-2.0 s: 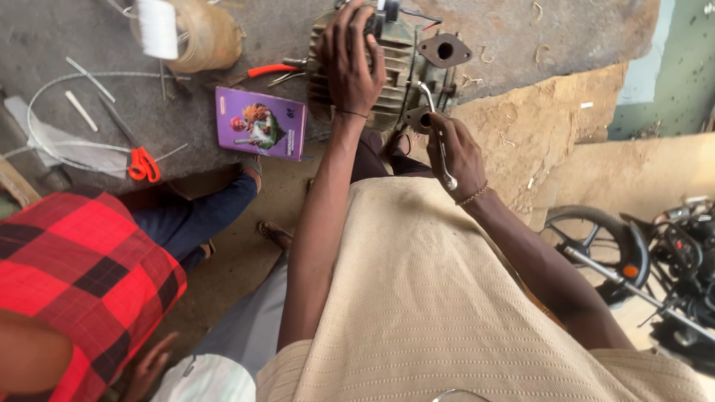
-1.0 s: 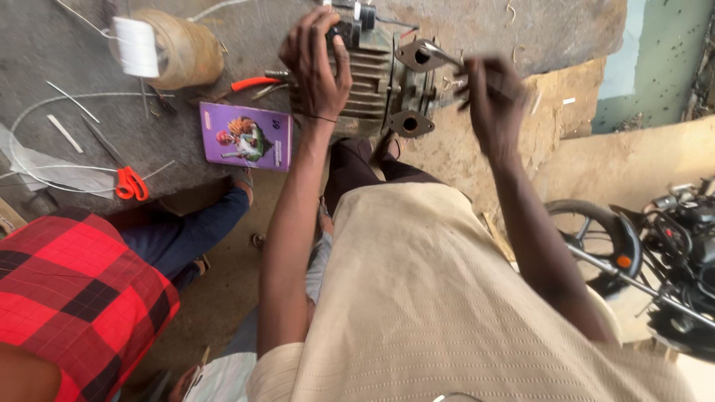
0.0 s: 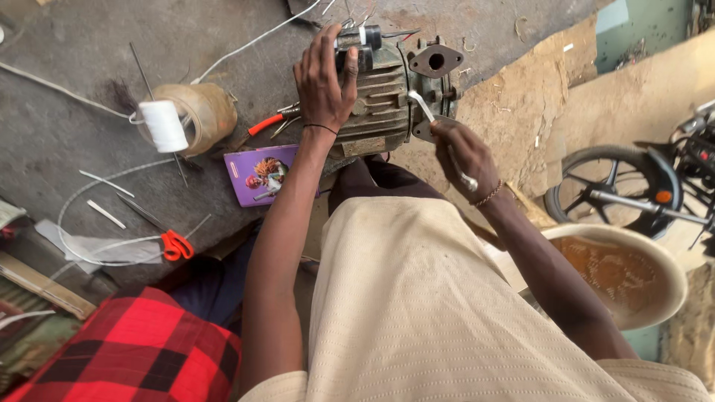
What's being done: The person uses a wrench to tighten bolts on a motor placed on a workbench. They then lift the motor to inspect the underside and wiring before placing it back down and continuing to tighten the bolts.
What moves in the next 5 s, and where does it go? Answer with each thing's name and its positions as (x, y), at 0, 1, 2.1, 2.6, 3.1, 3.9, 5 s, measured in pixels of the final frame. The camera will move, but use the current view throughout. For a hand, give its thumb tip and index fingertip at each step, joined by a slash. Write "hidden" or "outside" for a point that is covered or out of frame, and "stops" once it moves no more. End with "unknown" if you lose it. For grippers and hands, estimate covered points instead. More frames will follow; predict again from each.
silver ring wrench: (440, 136) (433, 78) (462, 103) (497, 124) (446, 146) (461, 149) (469, 153)
right hand: (435, 141)/(431, 130) (438, 34)/(435, 56) (443, 90)/(450, 104) (496, 113)/(494, 115) (439, 137)/(438, 135) (453, 143)/(454, 141) (461, 148)/(465, 134)

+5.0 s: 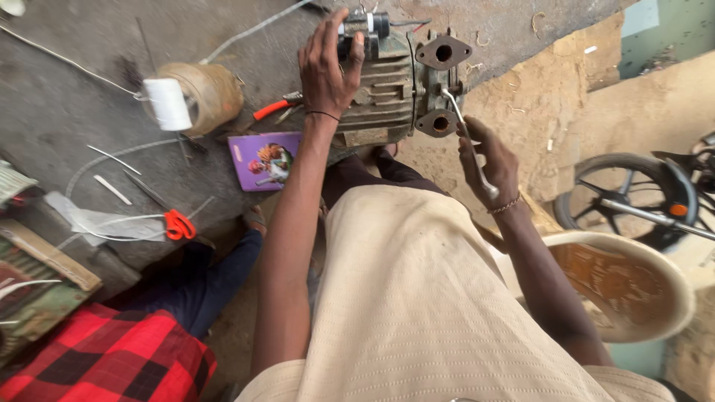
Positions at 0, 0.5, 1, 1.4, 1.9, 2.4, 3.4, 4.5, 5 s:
silver ring wrench: (470, 143) (449, 138) (465, 21) (468, 134) (455, 119) (506, 95) (444, 138) (494, 18) (489, 13)
green finned pump motor: (382, 85) (382, 85) (380, 83) (381, 83) (383, 83) (381, 84) (381, 84) (386, 80) (388, 68)
left hand: (358, 40)/(344, 12) (358, 39)/(343, 11) (360, 40)/(344, 9) (358, 38)/(343, 9) (358, 39)/(344, 10) (359, 40)/(343, 11) (360, 39)/(344, 9) (299, 85)/(292, 79) (310, 99)/(320, 108)
right hand: (463, 137)/(467, 123) (442, 132)/(439, 117) (460, 2)/(457, 33) (461, 125)/(462, 117) (441, 95)/(446, 113) (496, 86)/(496, 80) (443, 139)/(442, 136) outside/(466, 10) outside/(465, 24)

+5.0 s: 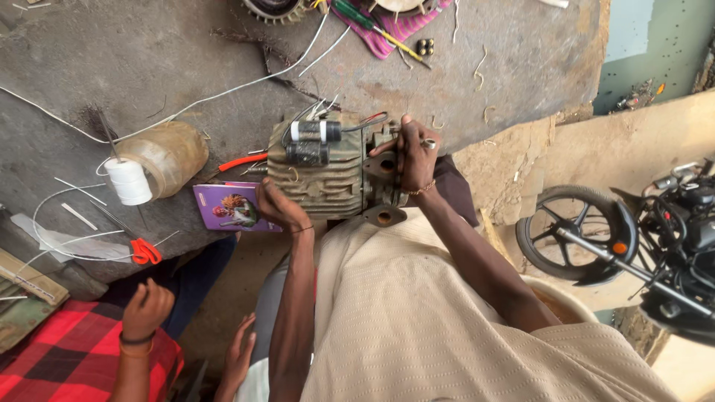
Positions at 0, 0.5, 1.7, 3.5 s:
silver ring wrench: (425, 143) (544, 63) (565, 149) (543, 162)
green finned pump motor: (337, 168) (427, 118) (458, 118) hidden
left hand: (266, 183)/(278, 183) (350, 147)/(361, 156) (416, 77)/(414, 49) unknown
right hand: (410, 117)/(405, 146) (526, 32)/(516, 71) (554, 158)/(565, 132) (545, 166)/(544, 157)

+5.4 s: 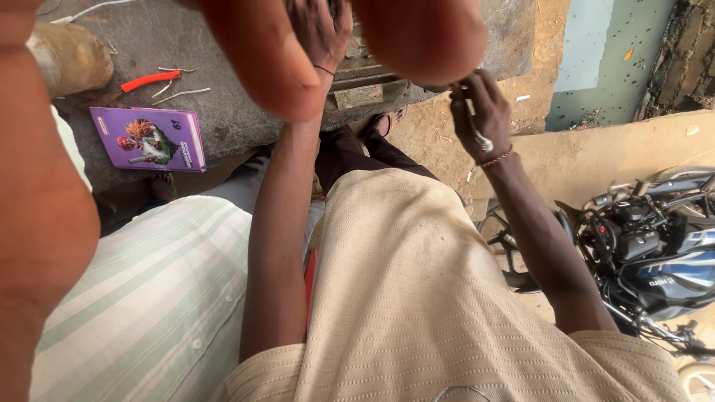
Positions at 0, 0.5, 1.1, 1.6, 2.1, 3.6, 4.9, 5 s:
silver ring wrench: (469, 106) (459, 105) (457, 119) (456, 131) hidden (465, 110) (530, 8) (527, 8)
green finned pump motor: hidden hidden hidden hidden (388, 87) (390, 68) (384, 78) (384, 78)
right hand: (456, 82)/(452, 77) (444, 70)/(437, 73) (503, 5)/(495, 12) (440, 100)/(443, 100) outside (451, 89)/(453, 101) (534, 17)/(523, 7) (532, 16)/(520, 8)

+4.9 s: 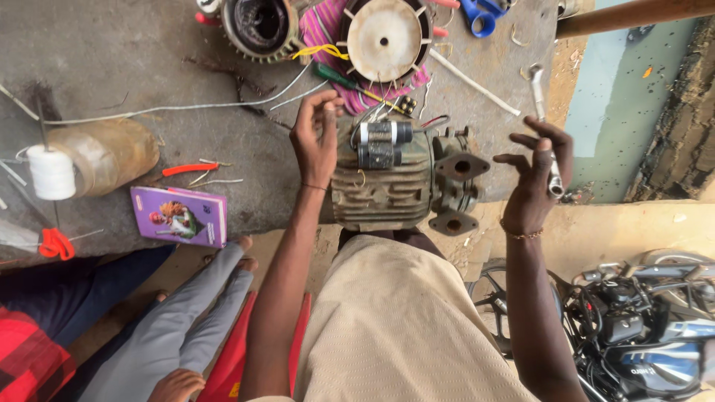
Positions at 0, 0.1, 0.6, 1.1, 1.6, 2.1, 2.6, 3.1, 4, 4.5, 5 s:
silver ring wrench: (545, 132) (541, 129) (558, 104) (561, 128) (570, 178) (469, 142) (475, 157) stops
white plastic fan wheel: (384, 40) (384, 40) (375, 41) (343, 24) (340, 38) stops
small metal bolt: hidden hidden hidden hidden hidden hidden (416, 213) (422, 197) (410, 190) (409, 194) hidden
left hand: (334, 104)/(335, 94) (348, 94)/(343, 80) (339, 33)/(334, 25) (327, 31)/(314, 19) (406, 12)/(406, 8) (379, 3)/(371, 7) (406, 221)/(409, 211) (361, 179)/(357, 174) (336, 128)/(327, 112) (334, 129)/(327, 113) (337, 132)/(332, 116)
right hand: (549, 140)/(538, 123) (547, 136)/(535, 122) (556, 121)/(550, 108) (552, 142)/(552, 127) (572, 188)/(564, 172) (463, 176)/(455, 144) (429, 215)/(423, 207) (425, 195)/(428, 190) (416, 185)/(418, 184) (414, 183)/(415, 181) (425, 181)/(425, 181)

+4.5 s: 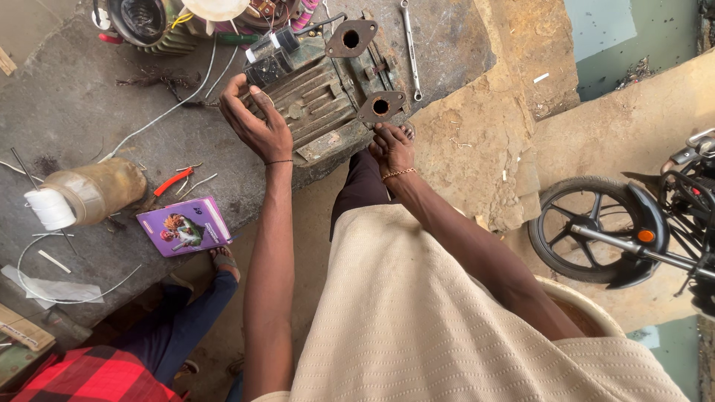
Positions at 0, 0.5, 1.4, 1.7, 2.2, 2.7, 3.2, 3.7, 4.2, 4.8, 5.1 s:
green finned pump motor: (324, 92) (322, 96) (325, 95) (326, 94) (325, 96) (325, 95) (325, 93) (325, 92) (325, 102) (336, 101) (341, 106)
left hand: (253, 84)/(243, 73) (252, 83)/(244, 71) (251, 78)/(244, 69) (254, 78)/(246, 67) (253, 76)/(248, 67) (254, 76)/(250, 68) (254, 78)/(249, 69) (256, 82)/(249, 74) (388, 52)/(360, 19) (411, 49)/(392, 32) (413, 59)/(399, 36)
right hand: (376, 113)/(377, 112) (388, 107)/(389, 108) (384, 83)/(380, 78) (373, 87)/(373, 81) (379, 83)/(378, 80) (373, 102)/(369, 89) (371, 93)/(366, 96) (365, 93)/(362, 91) (361, 101)/(360, 94) (416, 71)/(404, 53) (425, 80)/(410, 73)

